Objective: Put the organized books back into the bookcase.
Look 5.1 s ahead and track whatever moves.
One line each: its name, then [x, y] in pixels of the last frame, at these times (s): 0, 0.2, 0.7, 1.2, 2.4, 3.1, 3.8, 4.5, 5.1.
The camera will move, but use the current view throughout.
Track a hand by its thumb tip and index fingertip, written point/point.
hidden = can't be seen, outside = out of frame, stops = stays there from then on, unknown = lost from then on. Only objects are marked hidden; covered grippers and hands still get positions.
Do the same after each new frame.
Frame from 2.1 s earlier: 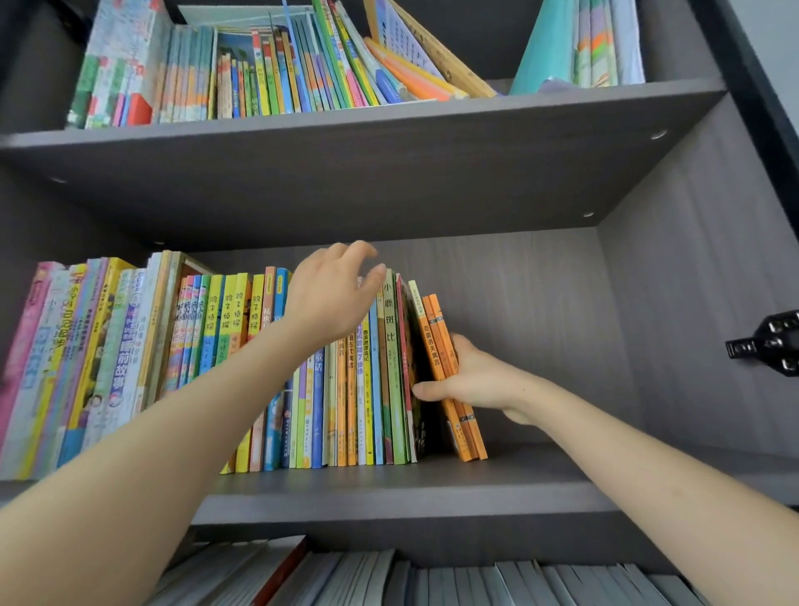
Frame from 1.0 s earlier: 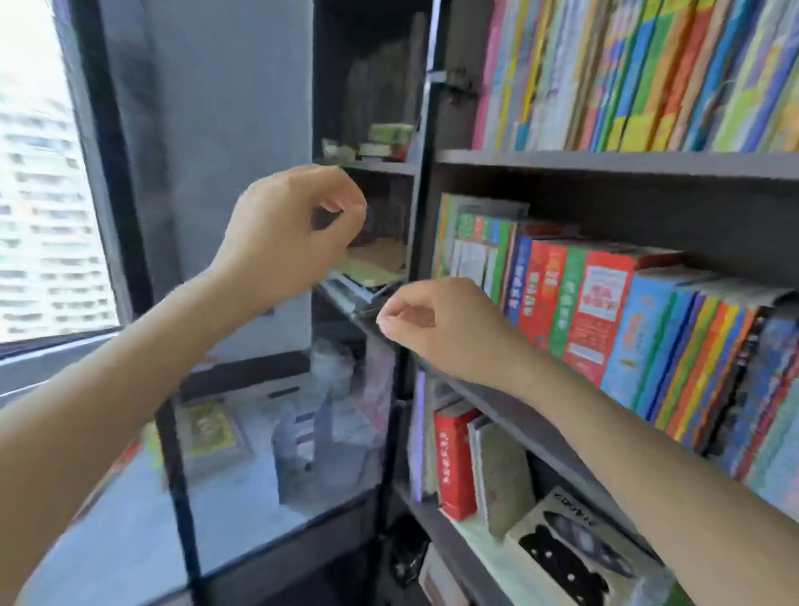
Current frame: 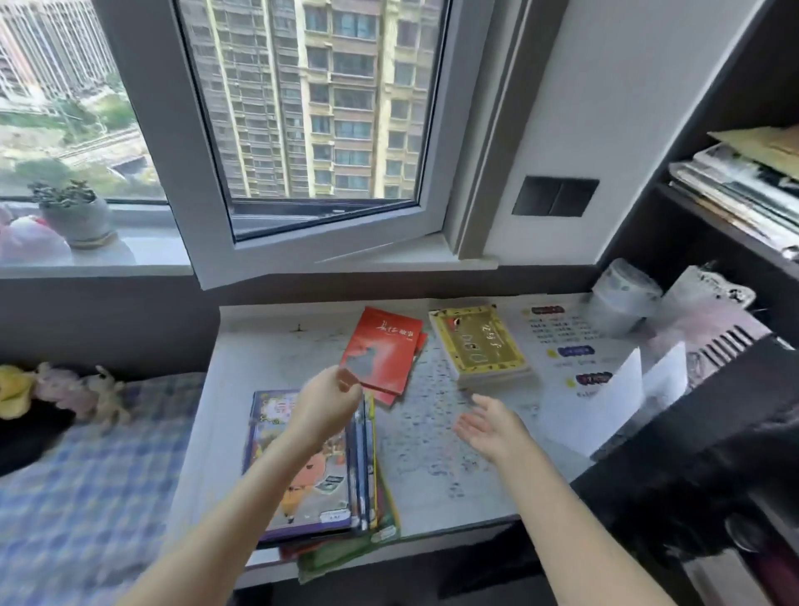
stack of picture books with purple cartoon cover: [312, 469] [312, 469] [312, 469] [327, 465] [333, 417] [333, 406] [338, 413] [336, 418] [337, 423]
left hand: [355, 382]/[356, 380] [383, 356]/[387, 354] [293, 353]/[270, 358] [300, 414]/[313, 439] [297, 446]/[303, 410] [276, 363]/[296, 364] [274, 362]/[297, 354] [301, 392]/[296, 356] [328, 394]/[336, 373]
right hand: [467, 401]/[466, 411] [479, 380]/[478, 398] [398, 391]/[405, 413] [344, 413]/[347, 424] [351, 423]/[353, 392] [363, 447]/[366, 374] [370, 451]/[379, 363] [367, 456]/[372, 365] [366, 453]/[380, 360]

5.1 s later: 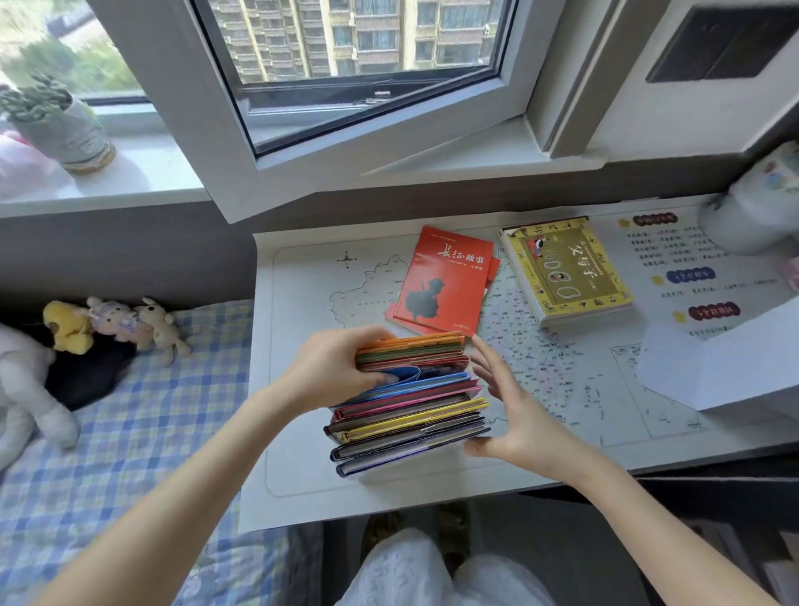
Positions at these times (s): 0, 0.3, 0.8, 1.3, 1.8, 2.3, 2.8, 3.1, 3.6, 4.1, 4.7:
stack of picture books with purple cartoon cover: [409, 402] [409, 404] [396, 398] [401, 422] [410, 430] [415, 431] [414, 430] [414, 432] [409, 417] [408, 402] [409, 398]
left hand: [397, 374]/[404, 343] [397, 372]/[404, 346] [378, 356]/[393, 331] [369, 340]/[387, 317] [352, 325]/[372, 301] [372, 374]/[400, 350] [347, 412]/[394, 384] [331, 475]/[369, 381] [367, 490]/[363, 379] [381, 469]/[348, 417] [399, 451]/[362, 383]
right hand: [451, 448]/[466, 334] [461, 404]/[442, 341] [429, 399]/[426, 400] [410, 431]/[439, 402] [400, 390]/[464, 398] [485, 407]/[444, 405] [480, 409]/[468, 382] [485, 453]/[450, 350] [455, 461]/[445, 364] [442, 440]/[437, 362] [433, 442]/[436, 369]

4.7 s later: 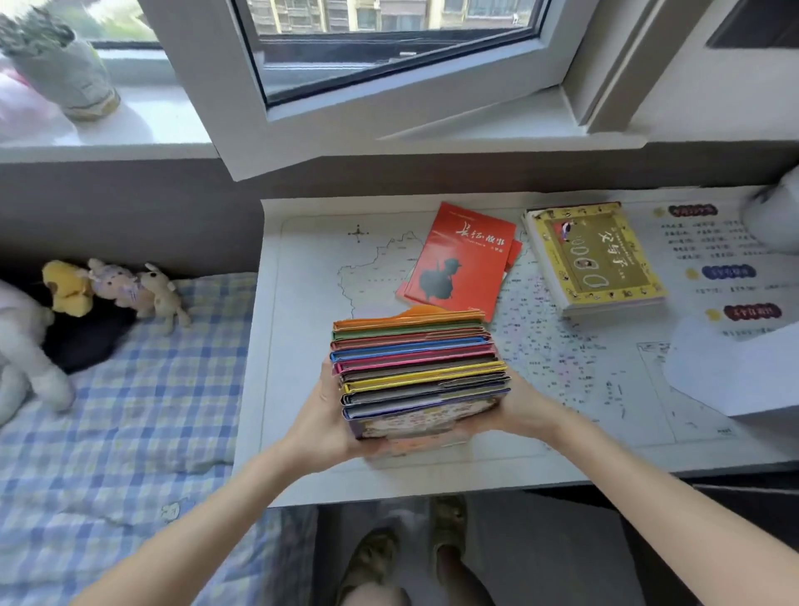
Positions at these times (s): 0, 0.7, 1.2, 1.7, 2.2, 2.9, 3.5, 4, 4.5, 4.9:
stack of picture books with purple cartoon cover: [418, 381] outside hidden hidden hidden hidden hidden hidden hidden hidden
left hand: [405, 437]/[369, 362] outside unknown
right hand: [441, 431]/[450, 353] outside unknown

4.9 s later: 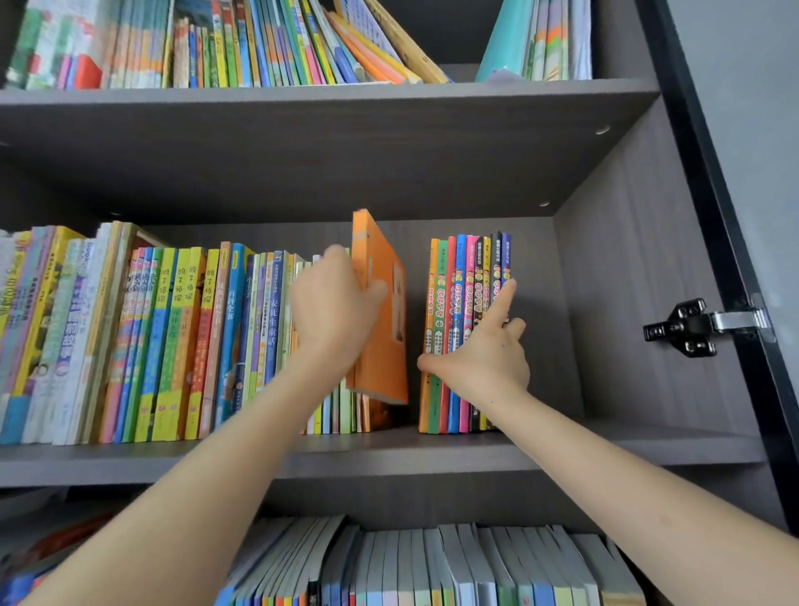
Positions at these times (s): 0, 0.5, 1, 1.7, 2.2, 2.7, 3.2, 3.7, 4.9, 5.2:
stack of picture books with purple cartoon cover: [464, 331] [406, 339] [441, 397] [441, 397] [417, 345] [409, 349] stops
pair of orange books: [378, 310] [252, 194] hidden [473, 345] [465, 351] [455, 359] stops
left hand: [369, 271]/[354, 275] [242, 157]/[214, 167] [436, 212]/[414, 221] [467, 322]/[453, 334] [403, 375]/[377, 355] [385, 357]/[363, 337] [3, 531]/outside unknown
right hand: [417, 348]/[510, 277] [367, 369]/[436, 281] [497, 311]/[494, 311] [466, 411]/[450, 341] [447, 413]/[440, 341] [435, 389]/[458, 315] outside unknown

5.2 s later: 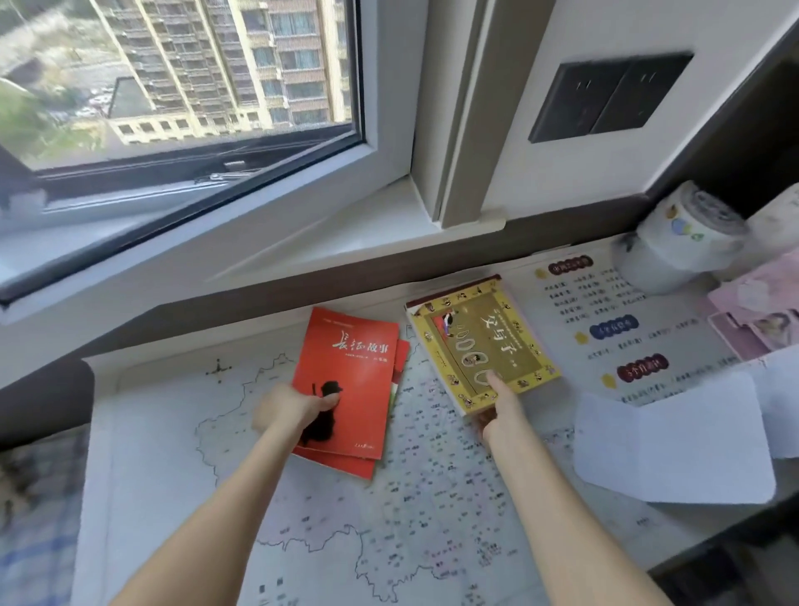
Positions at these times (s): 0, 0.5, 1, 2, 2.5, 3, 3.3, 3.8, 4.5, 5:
pair of red books: [347, 387] [318, 397] outside hidden hidden hidden hidden hidden hidden hidden
stack of square books with yellow cover: [483, 347] [477, 378] outside hidden hidden hidden hidden hidden hidden hidden
left hand: [341, 393]/[306, 408] [305, 402]/[297, 393] outside unknown
right hand: [480, 364]/[478, 379] [484, 385]/[511, 397] outside unknown

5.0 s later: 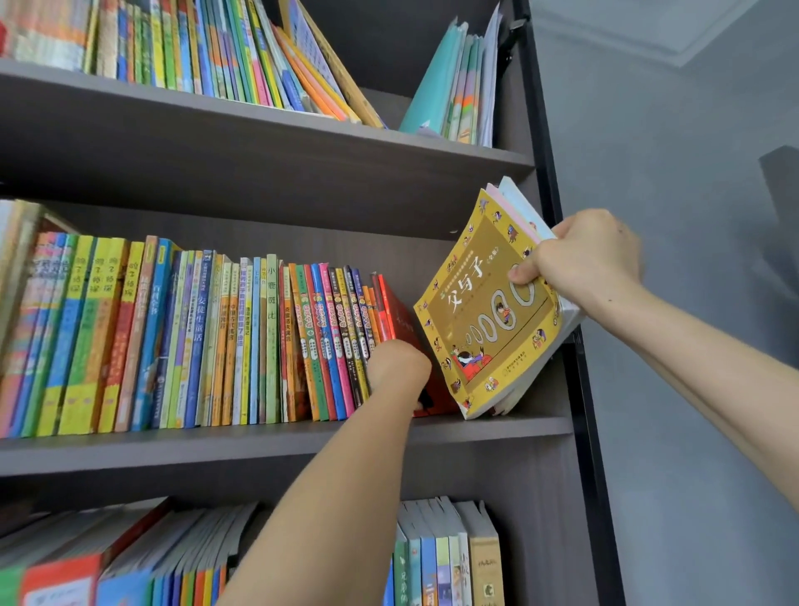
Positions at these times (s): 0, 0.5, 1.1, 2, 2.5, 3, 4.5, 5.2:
pair of orange books: [375, 322] [375, 322] [375, 322] [375, 322] [375, 322] [375, 322] [375, 322] [401, 372]
pair of red books: [402, 340] [406, 337] [402, 317] [402, 317] [402, 317] [402, 317] [395, 292] [374, 267]
stack of square books with yellow cover: [494, 304] [493, 302] [493, 293] [442, 335] [487, 343] [432, 347] [488, 342] [488, 342]
left hand: [411, 361]/[413, 369] [422, 353]/[405, 362] [430, 309]/[440, 311] [456, 310]/[413, 299] [464, 318]/[481, 323] [354, 324]/[347, 318] [358, 175]/[333, 160] [345, 134]/[316, 116]
right hand: [505, 271]/[533, 259] [504, 271]/[535, 262] [545, 290]/[560, 253] [445, 379]/[434, 332] [438, 361]/[478, 328] [411, 368]/[426, 337] [415, 345]/[437, 362] [383, 371]/[383, 357]

